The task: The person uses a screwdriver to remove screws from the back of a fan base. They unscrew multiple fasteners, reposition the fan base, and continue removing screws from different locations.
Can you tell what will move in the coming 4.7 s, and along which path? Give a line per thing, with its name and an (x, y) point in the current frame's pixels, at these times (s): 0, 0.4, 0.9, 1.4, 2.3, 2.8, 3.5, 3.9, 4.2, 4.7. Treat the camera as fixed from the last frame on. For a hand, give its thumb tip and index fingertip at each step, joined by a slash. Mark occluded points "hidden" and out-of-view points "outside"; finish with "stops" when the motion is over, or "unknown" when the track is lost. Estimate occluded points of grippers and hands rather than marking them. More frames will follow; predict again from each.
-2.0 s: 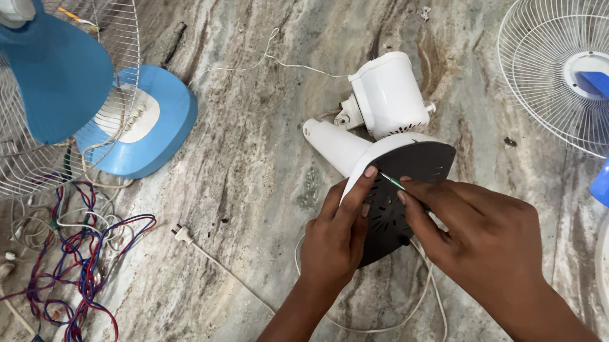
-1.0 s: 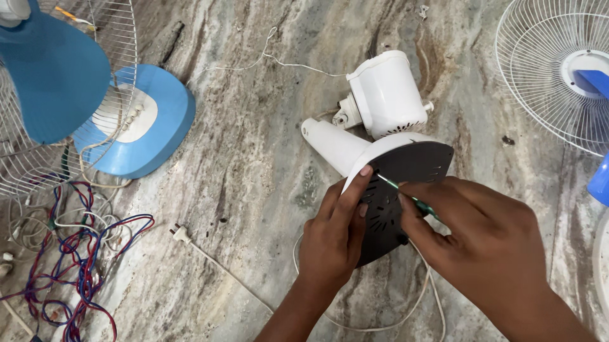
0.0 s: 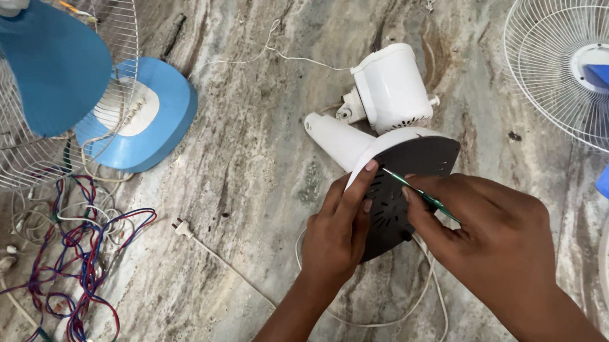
green screwdriver: (423, 197) (421, 197) (421, 194) (419, 198) (425, 195) (410, 189) (430, 193) (407, 189) (422, 198) (420, 193)

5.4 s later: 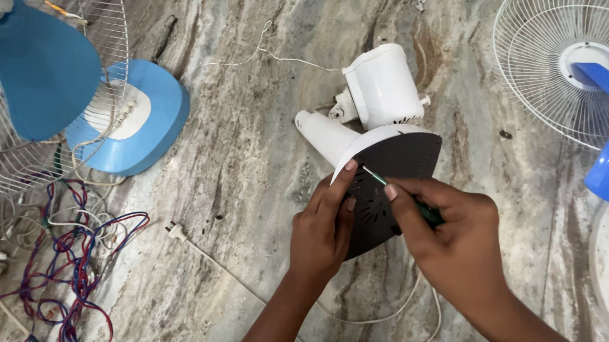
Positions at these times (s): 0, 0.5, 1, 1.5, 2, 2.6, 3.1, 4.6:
white fan base with black bottom: (373, 180) (374, 181) (374, 182) (374, 182) (374, 181) (375, 181) (386, 190) (389, 191)
green screwdriver: (405, 197) (410, 197) (407, 196) (399, 196) (406, 194) (398, 196) (421, 200) (386, 188)
left hand: (351, 199)/(351, 162) (352, 200)/(352, 162) (352, 200)/(352, 162) (351, 199)/(352, 163) (351, 199)/(351, 163) (353, 200)/(352, 164) (345, 200)/(331, 154) (356, 205)/(345, 162)
right hand: (395, 194)/(389, 189) (399, 207)/(405, 187) (396, 202)/(398, 181) (394, 198)/(388, 191) (396, 203)/(400, 184) (394, 196)/(393, 185) (413, 211)/(412, 178) (400, 217)/(398, 188)

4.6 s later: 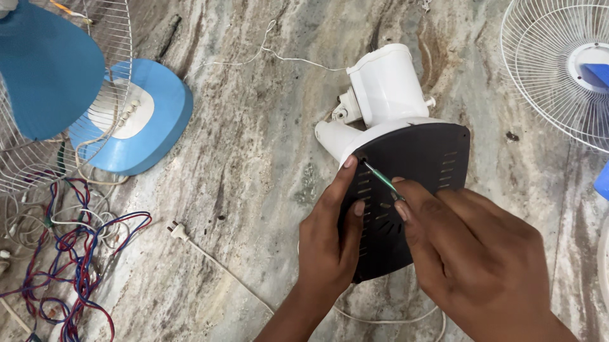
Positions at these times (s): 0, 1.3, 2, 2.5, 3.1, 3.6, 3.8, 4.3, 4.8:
green screwdriver: (392, 187) (403, 186) (412, 195) (418, 193) (405, 192) (397, 187) stops
right hand: (406, 216)/(405, 187) (412, 211)/(410, 180) (408, 205)/(411, 182) (411, 197)/(407, 185) (407, 206)/(414, 182) (406, 209)/(412, 184) (410, 210)/(414, 185) (402, 220)/(409, 191) (411, 214)/(415, 188)

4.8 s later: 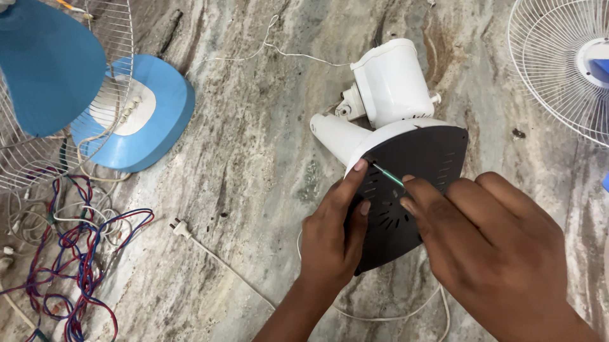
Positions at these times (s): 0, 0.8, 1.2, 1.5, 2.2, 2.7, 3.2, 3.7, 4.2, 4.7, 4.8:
white fan base with black bottom: (396, 184) (393, 184) (392, 184) (392, 185) (393, 185) (393, 185) (394, 185) (387, 186) (388, 184) (387, 196) (376, 203)
green screwdriver: (398, 182) (417, 195) (420, 195) (421, 196) (420, 198) (418, 197) (404, 185) (409, 192) (417, 197) (408, 179) (418, 175)
left hand: (365, 202)/(361, 162) (364, 205)/(351, 166) (362, 203)/(342, 161) (362, 204)/(342, 162) (363, 204)/(343, 163) (363, 204)/(345, 162) (367, 202)/(355, 160) (366, 202)/(351, 155) (363, 201)/(347, 157) (356, 196)/(327, 150) (356, 202)/(324, 155)
right hand: (413, 211)/(417, 185) (424, 201)/(420, 202) (412, 210)/(419, 183) (412, 211)/(418, 181) (413, 211)/(417, 185) (411, 214)/(417, 188) (415, 213)/(421, 190) (409, 204)/(411, 185) (407, 199)/(406, 184) (413, 191)/(417, 179) (416, 189)/(422, 174)

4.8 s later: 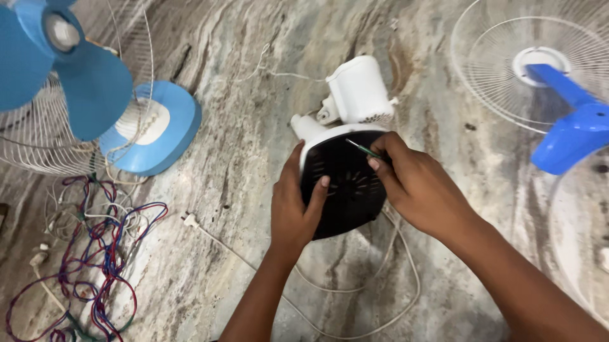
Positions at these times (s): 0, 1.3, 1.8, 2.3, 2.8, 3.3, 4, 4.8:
white fan base with black bottom: (342, 178) (334, 199) (333, 197) (344, 200) (345, 193) (339, 181) stops
green screwdriver: (369, 152) outside outside outside (402, 157) (380, 167) (372, 175) (363, 176)
small black rubber foot with screw: hidden hidden hidden (557, 114) (361, 153) (346, 152) stops
left hand: (326, 176)/(301, 142) (325, 162)/(314, 145) (320, 161)/(307, 143) (310, 179)/(295, 165) (310, 169)/(301, 160) (317, 169)/(307, 153) (321, 171)/(311, 154) (321, 171)/(310, 153)
right hand: (367, 162)/(374, 152) (591, 175)/outside (603, 175)/outside (561, 126)/(567, 116) (364, 161)/(369, 150) (353, 161)/(359, 151) (352, 160)/(359, 151) (349, 168)/(354, 154)

